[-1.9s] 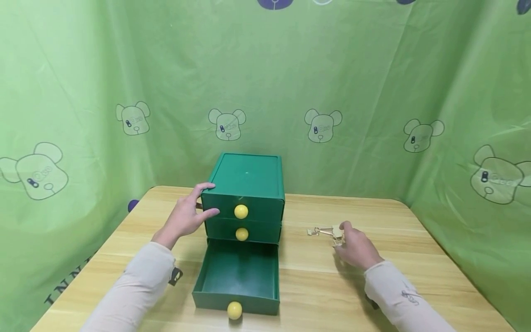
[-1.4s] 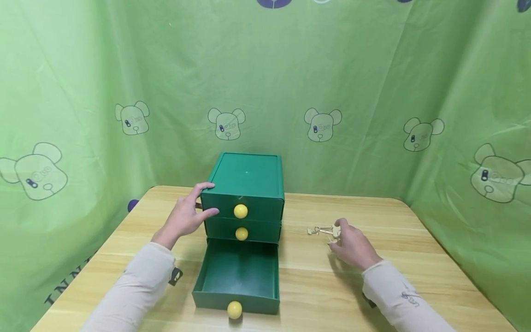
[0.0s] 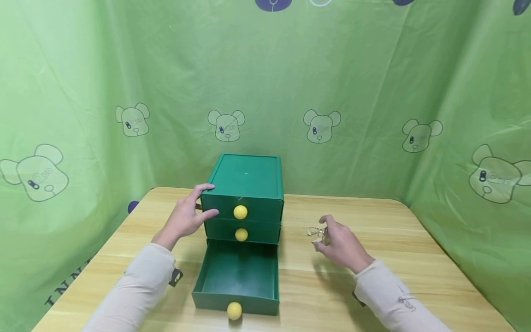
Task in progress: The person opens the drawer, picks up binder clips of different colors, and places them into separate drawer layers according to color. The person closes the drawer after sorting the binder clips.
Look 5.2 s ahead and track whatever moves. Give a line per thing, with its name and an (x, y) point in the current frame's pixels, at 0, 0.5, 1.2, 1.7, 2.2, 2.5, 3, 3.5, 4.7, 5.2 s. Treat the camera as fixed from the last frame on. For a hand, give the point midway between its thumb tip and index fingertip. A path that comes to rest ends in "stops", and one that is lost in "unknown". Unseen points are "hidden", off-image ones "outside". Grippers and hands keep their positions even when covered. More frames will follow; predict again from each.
medium yellow binder clips: (322, 237) (315, 237) (307, 238) (301, 240) (294, 245) (289, 247) (280, 249) (273, 253) (252, 277) (252, 277)
right hand: (329, 232) (322, 232) (314, 233) (308, 235) (302, 239) (298, 241) (289, 243) (283, 243) (299, 232) (319, 223)

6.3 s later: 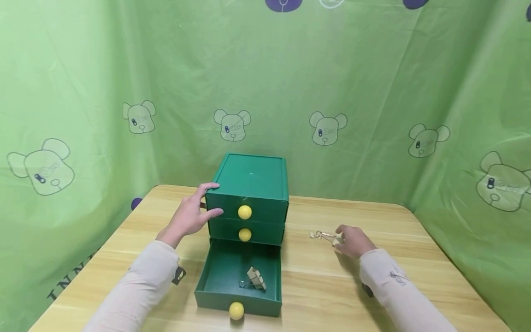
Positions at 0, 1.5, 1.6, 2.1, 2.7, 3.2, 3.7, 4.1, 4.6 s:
large yellow binder clip: (336, 241) (335, 240) (334, 240) (331, 242) (322, 242) (318, 246) (313, 249) (311, 253) (303, 258)
right hand: (348, 239) (346, 242) (346, 242) (343, 243) (335, 244) (332, 247) (326, 251) (324, 254) (317, 258)

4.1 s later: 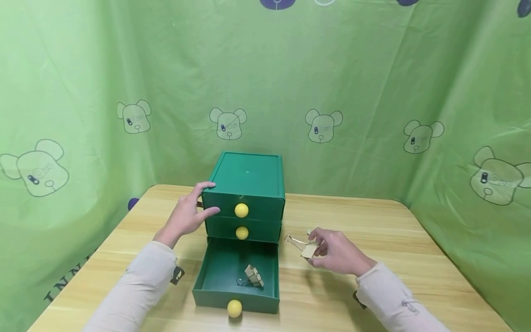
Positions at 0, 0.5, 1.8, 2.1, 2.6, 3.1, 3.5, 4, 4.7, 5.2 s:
large yellow binder clip: (308, 250) (300, 255) (258, 259) stops
small yellow binder clip: (309, 231) (309, 231) (309, 231) (309, 231) (309, 231) (312, 239) (313, 244) (315, 246) (306, 243) (299, 247)
right hand: (321, 250) (314, 255) (285, 252) (299, 236) (319, 232) (323, 243) (324, 247) (325, 244) (318, 241) (311, 242)

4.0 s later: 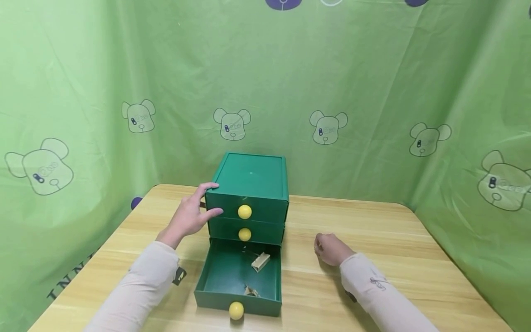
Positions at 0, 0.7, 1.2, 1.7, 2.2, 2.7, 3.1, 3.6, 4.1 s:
small yellow binder clip: (318, 249) (310, 246) (302, 249) (294, 250) (282, 251) (275, 258) (257, 280) (257, 280) hidden
left hand: (234, 196) (234, 197) (233, 197) (234, 197) (233, 197) (234, 196) (224, 219) (221, 255) unknown
right hand: (328, 247) (321, 244) (314, 245) (306, 246) (296, 247) (286, 248) (295, 252) (292, 267) unknown

